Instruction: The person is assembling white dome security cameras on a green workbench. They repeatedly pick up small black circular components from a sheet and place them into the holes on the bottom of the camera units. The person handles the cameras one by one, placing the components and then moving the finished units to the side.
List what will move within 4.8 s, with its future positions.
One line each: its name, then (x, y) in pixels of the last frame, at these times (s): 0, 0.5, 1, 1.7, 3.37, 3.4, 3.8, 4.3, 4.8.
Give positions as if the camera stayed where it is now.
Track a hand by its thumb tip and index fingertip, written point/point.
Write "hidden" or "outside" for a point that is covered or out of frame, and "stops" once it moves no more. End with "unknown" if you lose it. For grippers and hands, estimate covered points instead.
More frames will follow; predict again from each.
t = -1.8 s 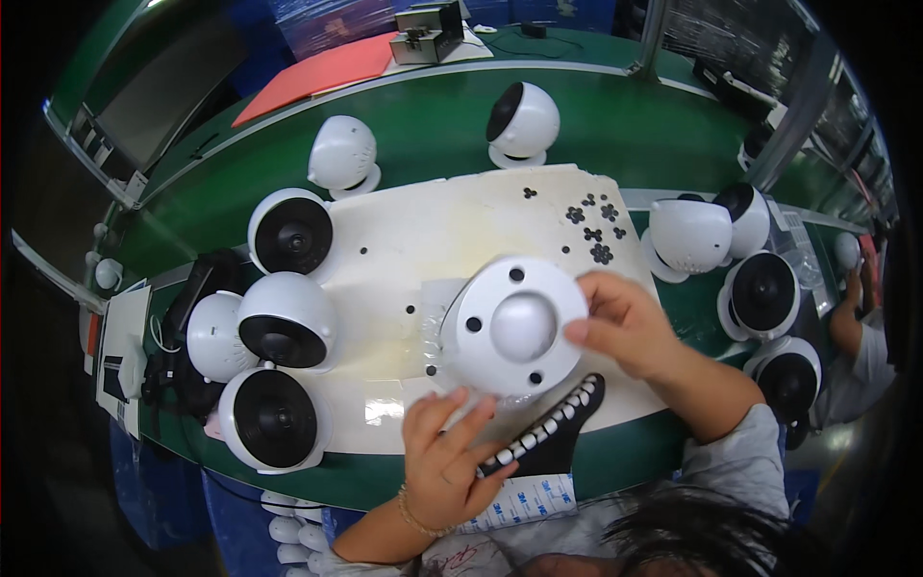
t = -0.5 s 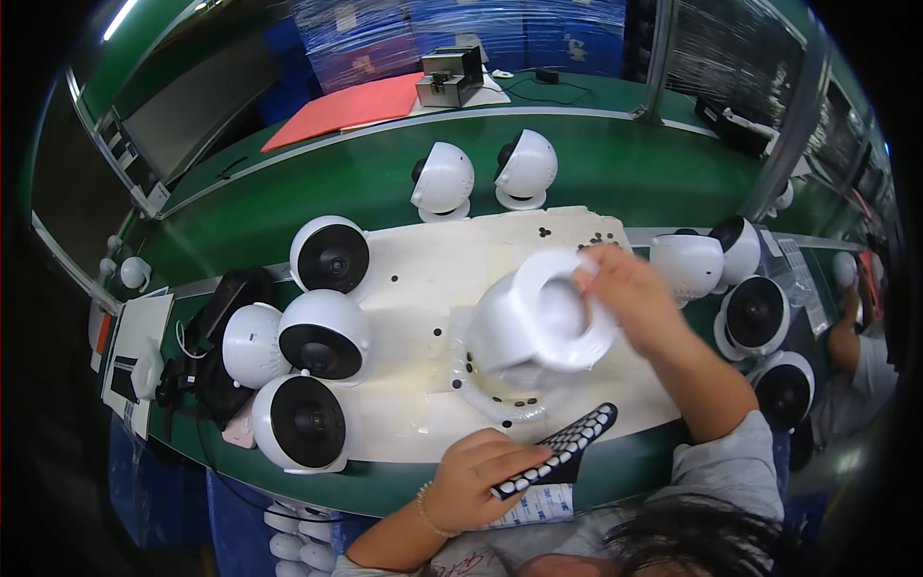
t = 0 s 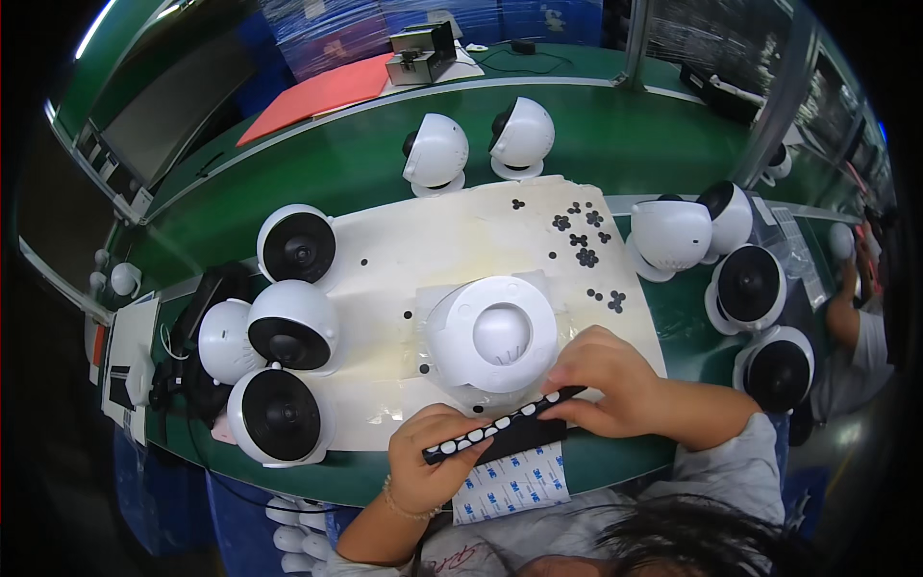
white dome security camera: (492, 338) (492, 338) (492, 338) (492, 338) (470, 331) (472, 332) (481, 332) (493, 332) (493, 334)
white dome security camera: (436, 153) (436, 153) (436, 153) (436, 153) (436, 153) (436, 153) (436, 153) (436, 153) (653, 144)
right hand: (549, 427)/(537, 379) (577, 394)/(572, 383) (574, 393)/(569, 375) (576, 403)/(576, 378) (512, 358)/(492, 332) (519, 364)/(504, 341) (526, 387)/(524, 380) (571, 336)/(558, 302) (653, 132)/(681, 124)

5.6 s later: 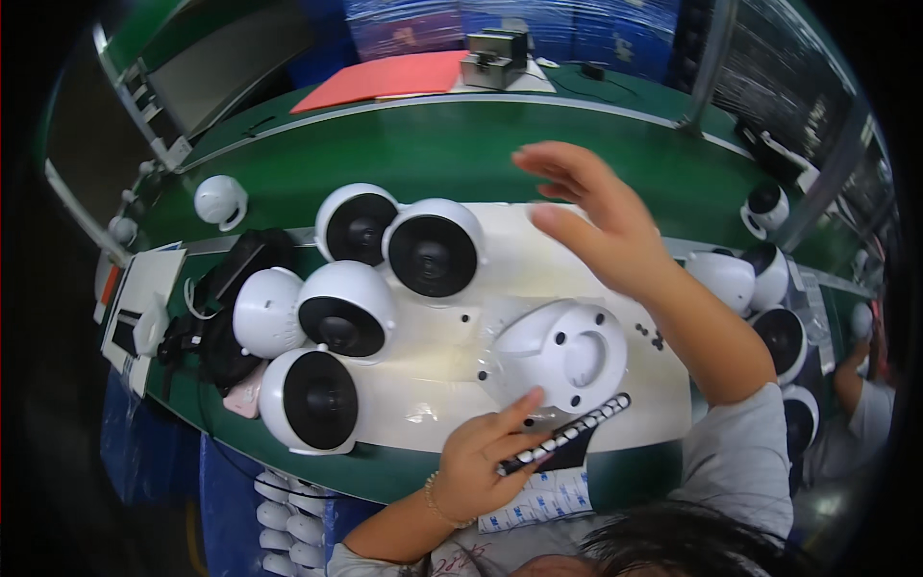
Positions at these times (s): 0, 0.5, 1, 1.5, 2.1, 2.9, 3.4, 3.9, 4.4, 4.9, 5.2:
white dome security camera: (560, 355) (571, 354) (576, 348) (576, 347) (631, 167) (662, 183) stops
white dome security camera: (434, 248) (434, 248) (434, 248) (434, 248) (434, 248) (435, 245) (563, 353) (550, 356) stops
black sheet of round adhesive pads: (565, 436) (538, 454) (549, 441) (550, 441) (573, 445) (577, 450) (561, 440) (534, 432) (545, 438) stops
left hand: (534, 456)/(540, 431) (529, 456)/(532, 438) (517, 458)/(528, 436) (516, 457)/(527, 435) (530, 471)/(553, 447) (540, 485)/(565, 451) (528, 465)/(528, 441) (502, 446)/(482, 430) (513, 450)/(503, 434) (512, 445)/(502, 432) (508, 436)/(496, 433)
right hand: (532, 239)/(524, 171) (585, 447)/(581, 433) (607, 388)/(604, 380) (615, 381)/(614, 356) (614, 210)/(612, 202) (482, 309)/(471, 282) (601, 320)/(584, 315) (610, 419)/(618, 370) (592, 432)/(587, 410) (614, 416)/(605, 395) (612, 419)/(606, 415)

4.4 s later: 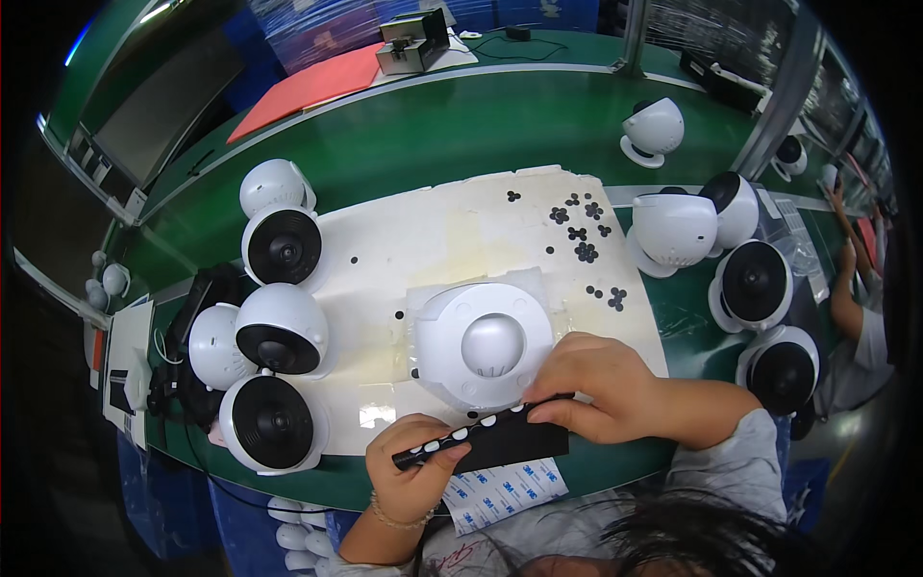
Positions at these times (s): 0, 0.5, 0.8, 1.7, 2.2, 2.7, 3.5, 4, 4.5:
black sheet of round adhesive pads: (490, 431) (481, 426) (485, 426) (490, 429) (511, 425) (503, 435) (501, 434) (498, 436) (484, 434)
left hand: (465, 445)/(449, 430) (462, 440)/(447, 428) (453, 432)/(444, 430) (472, 439)/(463, 425) (468, 449)/(479, 427) (474, 445)/(485, 423) (476, 442)/(483, 417) (478, 440)/(480, 418) (482, 436)/(479, 420)
right hand: (540, 420)/(525, 398) (563, 400)/(543, 379) (563, 402)/(547, 402) (556, 379)/(562, 352) (546, 314)/(545, 234) (502, 320)/(479, 240) (498, 384)/(492, 378) (497, 399)/(489, 387) (513, 445)/(496, 435)

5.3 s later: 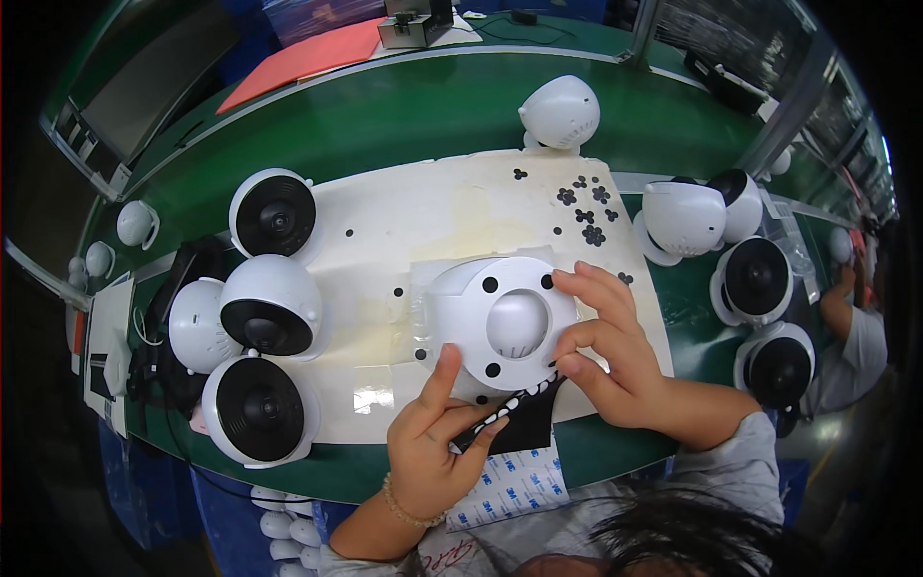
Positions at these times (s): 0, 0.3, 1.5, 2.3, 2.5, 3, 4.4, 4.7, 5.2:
white dome security camera: (502, 322) (504, 319) (493, 94) (696, 107) stops
white dome security camera: (560, 114) (560, 114) (560, 114) (591, 159) (512, 303) (502, 305) stops
black sheet of round adhesive pads: (515, 414) (515, 413) (533, 419) (532, 408) (533, 410) (507, 422) (514, 429) (513, 418) (494, 436)
left hand: (493, 421)/(487, 405) (493, 420)/(487, 404) (494, 451)/(500, 428) (505, 442)/(498, 409) (499, 442)/(492, 415) (482, 439)/(490, 415) (495, 440)/(483, 421) (495, 441)/(484, 426) (484, 441)/(482, 426)
right hand: (564, 362)/(562, 354) (559, 364)/(557, 355) (490, 156)/(492, 141) (604, 136)/(609, 126) (548, 237)/(534, 226) (511, 447)/(496, 427) (537, 465)/(524, 434) (513, 448)/(502, 432) (514, 451)/(507, 442)

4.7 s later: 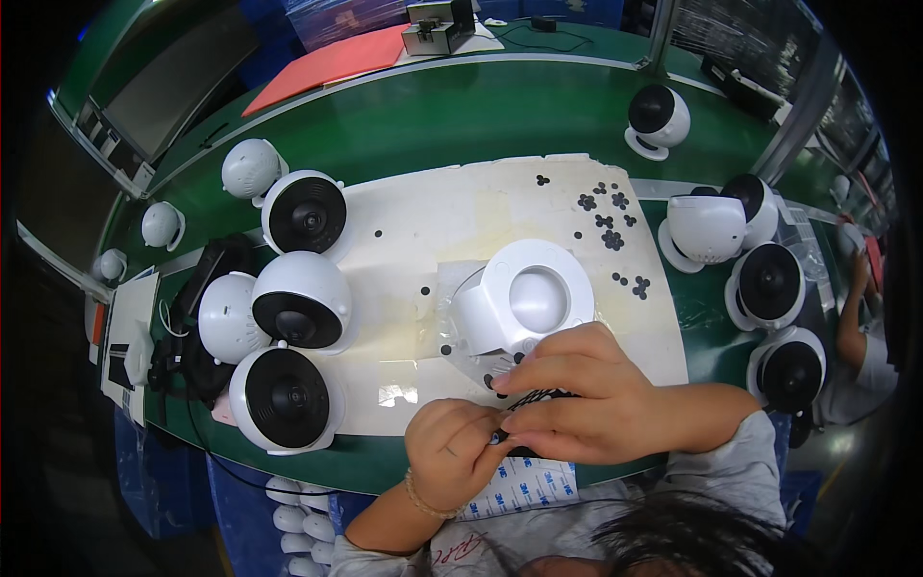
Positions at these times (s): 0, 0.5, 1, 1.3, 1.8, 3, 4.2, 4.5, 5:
white dome security camera: (522, 303) (522, 303) (530, 309) (525, 324) (527, 324) (516, 318) (524, 318) (521, 319) (516, 322)
black sheet of round adhesive pads: (531, 411) (512, 428) (559, 396) (555, 406) (557, 407) (548, 412) (543, 412) (537, 423) (558, 407)
left hand: (513, 434)/(503, 419) (502, 435)/(501, 419) (528, 421)/(508, 409) (524, 437)/(508, 426) (524, 438)/(509, 425) (533, 433)/(517, 417) (535, 420)/(513, 410) stops
right hand: (530, 439)/(520, 422) (530, 442)/(525, 431) (576, 283)/(577, 271) (565, 286)/(565, 277) (569, 289)/(568, 273) (569, 335)/(548, 311) (568, 405)/(554, 393) (559, 413)/(553, 406) (588, 347)/(587, 337)

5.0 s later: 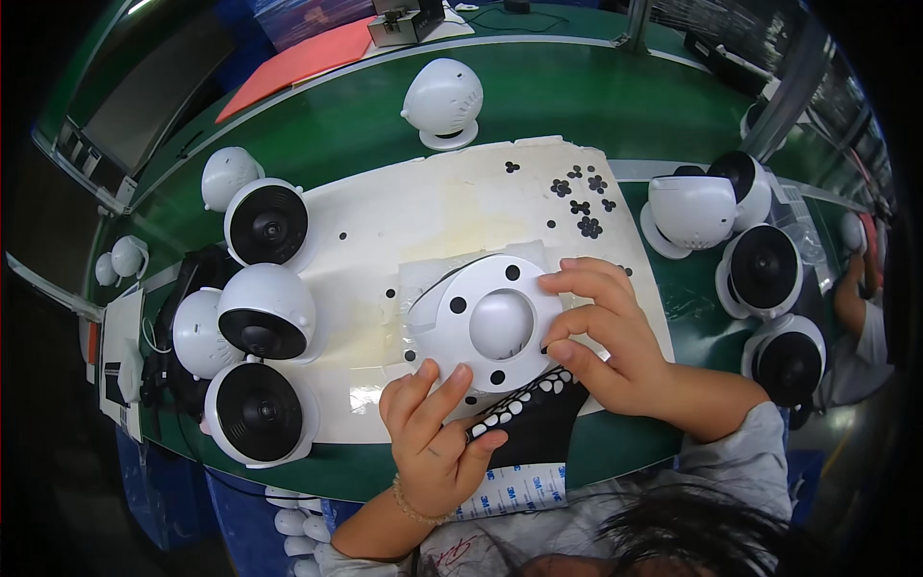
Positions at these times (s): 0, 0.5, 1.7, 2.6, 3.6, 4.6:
white dome security camera: (486, 322) (486, 323) (456, 105) stops
white dome security camera: (443, 101) (443, 101) (549, 91) (482, 315) (482, 315) (489, 324)
black sheet of round adhesive pads: (529, 414) (527, 415) (557, 440) (492, 423) (484, 425) (514, 415)
left hand: (505, 431)/(468, 426) (504, 431)/(468, 428) (503, 469)/(550, 450) (474, 440)/(466, 411) (472, 432)/(461, 420) (476, 447)/(494, 419)
right hand: (559, 351)/(557, 340) (560, 355)/(559, 342) (515, 136)/(533, 125) (535, 411)/(523, 361) (544, 420)/(530, 417) (533, 281)/(518, 186)

